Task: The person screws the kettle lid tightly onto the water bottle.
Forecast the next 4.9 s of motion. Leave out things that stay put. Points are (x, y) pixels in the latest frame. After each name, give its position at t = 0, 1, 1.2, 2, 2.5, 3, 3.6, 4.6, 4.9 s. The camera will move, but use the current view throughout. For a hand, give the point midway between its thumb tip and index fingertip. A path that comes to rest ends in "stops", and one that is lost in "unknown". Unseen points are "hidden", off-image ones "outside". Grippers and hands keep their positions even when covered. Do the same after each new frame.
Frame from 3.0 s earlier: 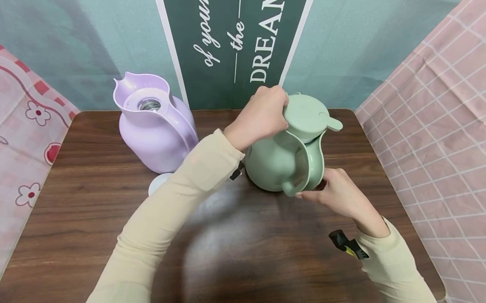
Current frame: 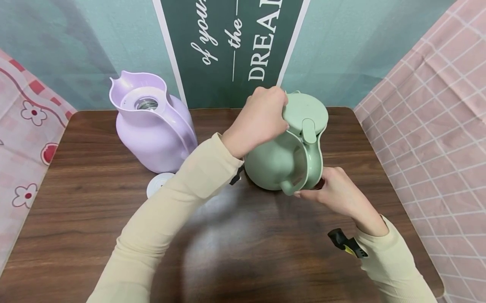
left hand: (282, 117) (277, 116) (277, 118) (272, 107) (269, 106) (270, 114) (276, 119) (275, 111) (269, 109)

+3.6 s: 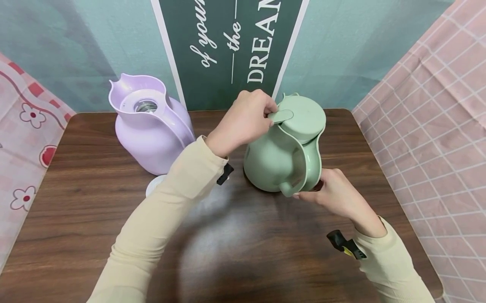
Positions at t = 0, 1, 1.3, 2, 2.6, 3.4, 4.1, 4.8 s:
left hand: (274, 121) (274, 113) (268, 111) (279, 106) (283, 121) (283, 118) (284, 113) (284, 120)

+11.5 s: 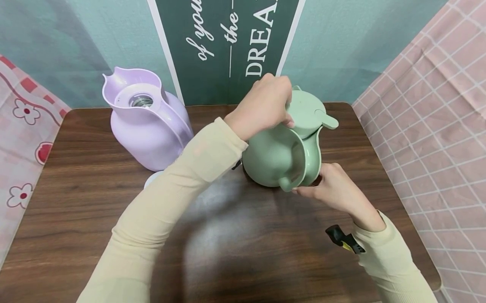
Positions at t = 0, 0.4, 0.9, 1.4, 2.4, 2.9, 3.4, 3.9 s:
left hand: (291, 116) (289, 117) (290, 119) (293, 118) (296, 125) (293, 122) (292, 118) (290, 115)

